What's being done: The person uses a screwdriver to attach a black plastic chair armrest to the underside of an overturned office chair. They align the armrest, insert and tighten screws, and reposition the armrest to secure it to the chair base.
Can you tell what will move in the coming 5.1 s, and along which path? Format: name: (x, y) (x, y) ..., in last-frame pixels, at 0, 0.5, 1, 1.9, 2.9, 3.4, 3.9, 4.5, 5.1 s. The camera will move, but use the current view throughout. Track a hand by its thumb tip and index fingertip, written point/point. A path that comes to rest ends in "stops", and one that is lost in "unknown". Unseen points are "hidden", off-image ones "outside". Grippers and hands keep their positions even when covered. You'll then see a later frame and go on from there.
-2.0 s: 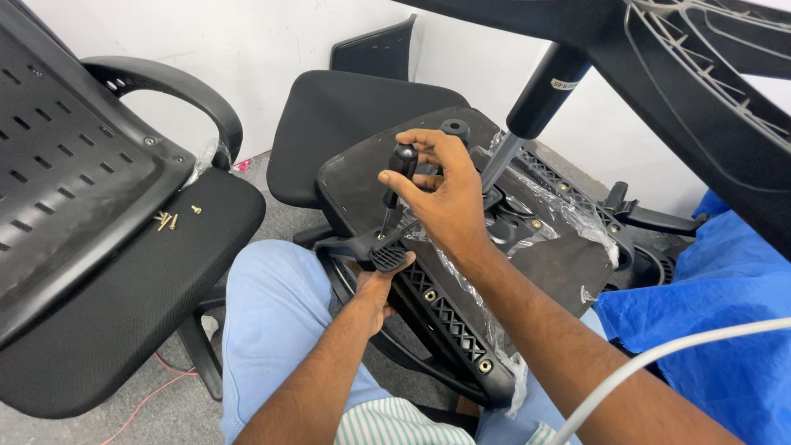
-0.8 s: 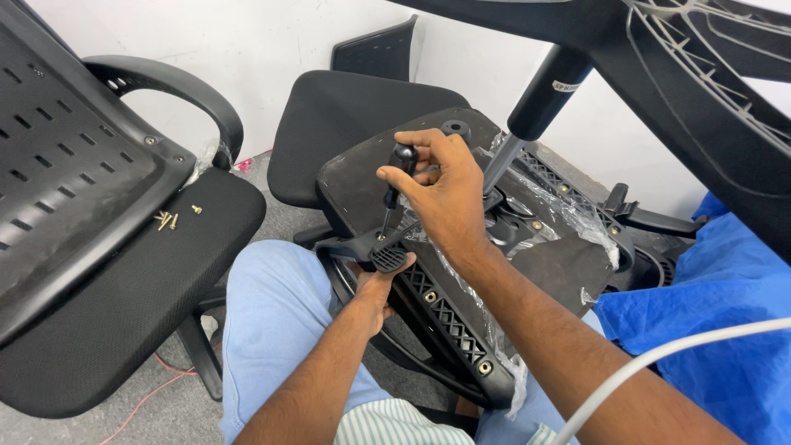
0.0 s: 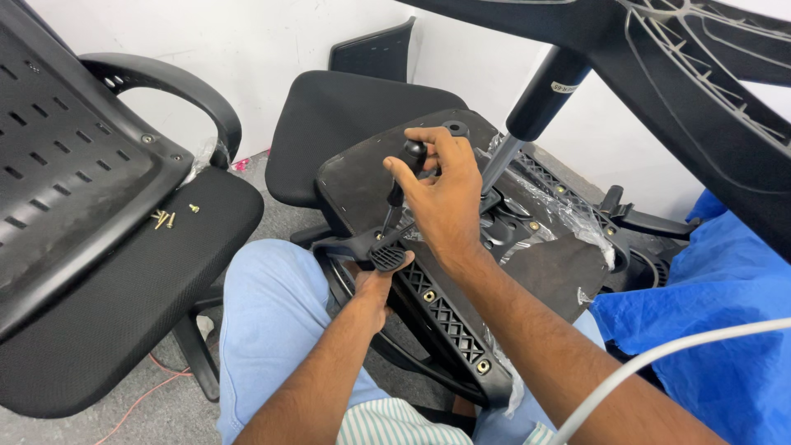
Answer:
left hand: (411, 256)/(402, 273) (411, 255)/(399, 270) (412, 254)/(401, 273) (412, 256)/(400, 270) (411, 256)/(401, 271) (414, 255)/(390, 269) (413, 255)/(398, 271) (414, 257)/(347, 266) (413, 255)/(387, 269)
right hand: (388, 165)/(405, 139) (387, 161)/(391, 125) (390, 157)/(409, 126) (377, 168)/(403, 131) (373, 163)/(386, 131) (388, 172)/(403, 128) (387, 171)/(399, 131) stops

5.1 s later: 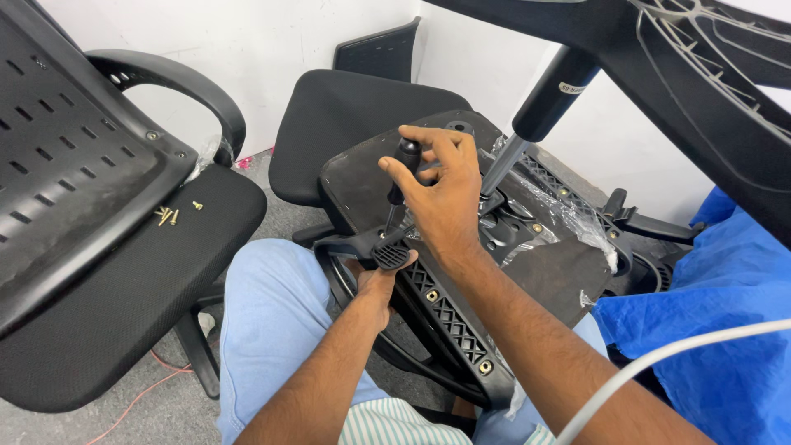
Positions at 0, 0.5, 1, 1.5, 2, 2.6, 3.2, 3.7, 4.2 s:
right hand: (386, 164)/(400, 134) (395, 164)/(400, 125) (385, 156)/(397, 131) (386, 152)/(400, 120) (398, 155)/(400, 119) (390, 157)/(403, 134) (393, 152)/(408, 133) (401, 156)/(407, 120) (390, 157)/(411, 135)

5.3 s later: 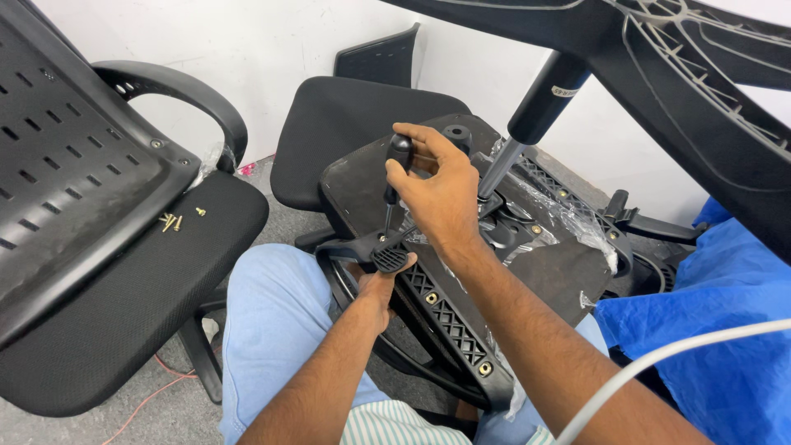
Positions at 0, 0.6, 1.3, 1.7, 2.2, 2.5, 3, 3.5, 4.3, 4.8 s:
left hand: (413, 257)/(400, 271) (415, 256)/(398, 271) (414, 256)/(401, 271) (415, 257)/(401, 275) (414, 257)/(404, 272) (413, 257)/(403, 272) (413, 257)/(387, 272) (414, 257)/(386, 271) (413, 257)/(381, 274) (413, 256)/(401, 271)
right hand: (390, 168)/(398, 130) (385, 155)/(412, 138) (383, 161)/(410, 144) (380, 166)/(407, 147) (392, 167)/(399, 132) (405, 168)/(411, 126) (392, 164)/(405, 129) (392, 165)/(401, 131) stops

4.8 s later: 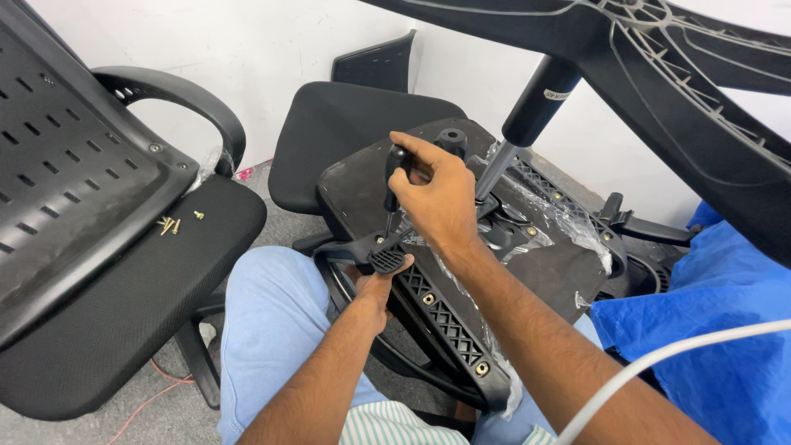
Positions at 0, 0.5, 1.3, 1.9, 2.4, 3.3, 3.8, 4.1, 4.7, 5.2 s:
black-handled screwdriver: (392, 195) (399, 188) (430, 210) (430, 219) (430, 216) (423, 198) (438, 259) (479, 328) stops
left hand: (411, 258)/(400, 273) (411, 258)/(393, 273) (412, 258)/(400, 272) (413, 256)/(385, 275) (400, 250)/(366, 270) (399, 252)/(376, 266) (378, 265)/(385, 273) (361, 268)/(359, 276) (376, 243)/(381, 234) (384, 242)/(371, 240)
right hand: (400, 172)/(396, 137) (392, 168)/(401, 124) (376, 225)/(395, 204) (383, 237)/(395, 224) (385, 236)/(396, 222) (414, 192)/(417, 189) (410, 265)/(428, 260) (393, 311)/(426, 275) stops

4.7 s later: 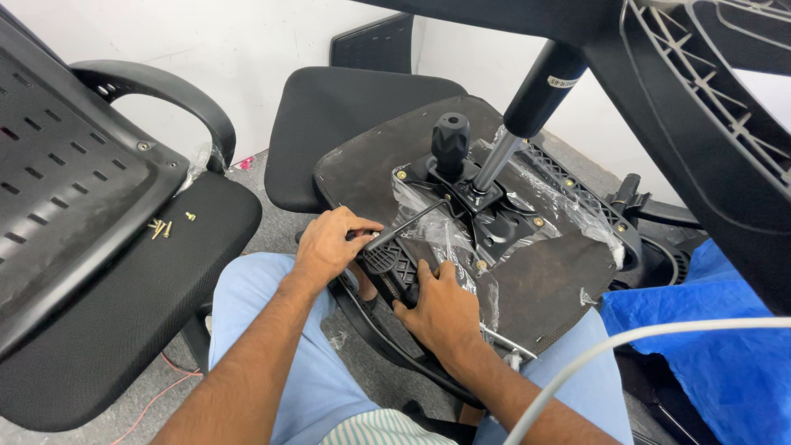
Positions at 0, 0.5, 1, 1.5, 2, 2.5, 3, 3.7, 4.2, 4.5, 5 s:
left hand: (372, 239)/(378, 229) (381, 237)/(367, 235) (371, 239)/(376, 228) (368, 243)/(379, 232) (369, 242)/(377, 226) (371, 240)/(367, 232) (366, 243)/(375, 235) (366, 244)/(377, 235) (370, 241)/(363, 237) (366, 246)/(378, 236) (371, 241)/(366, 230)

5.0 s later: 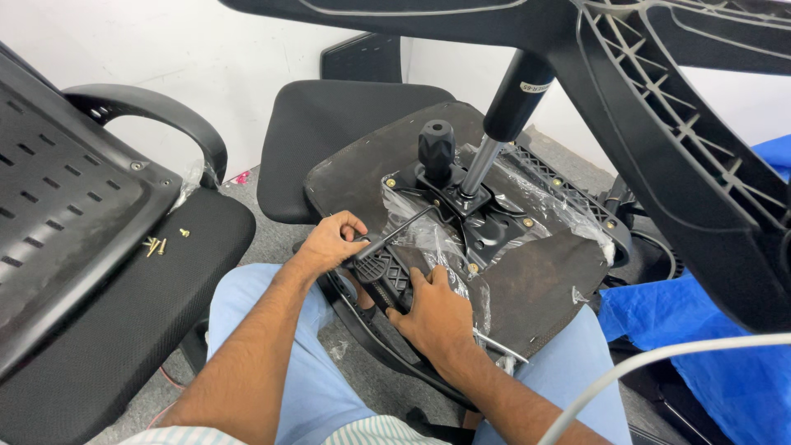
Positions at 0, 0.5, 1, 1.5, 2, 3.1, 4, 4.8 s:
brass screw: hidden hidden hidden hidden (357, 229) (184, 259) (147, 250) (145, 256)
left hand: (368, 246)/(364, 235) (371, 241)/(369, 238) (364, 249)/(378, 235) (376, 238)/(371, 235) (352, 221)/(355, 213) (178, 264)/(182, 269) (166, 252)/(167, 249) (389, 293)/(381, 290)
right hand: (390, 314)/(417, 276) (392, 313)/(418, 277) (394, 312)/(421, 276) (394, 311)/(421, 276) (394, 312)/(420, 274) (394, 312)/(412, 257) (391, 310)/(410, 255) (395, 299)/(420, 277)

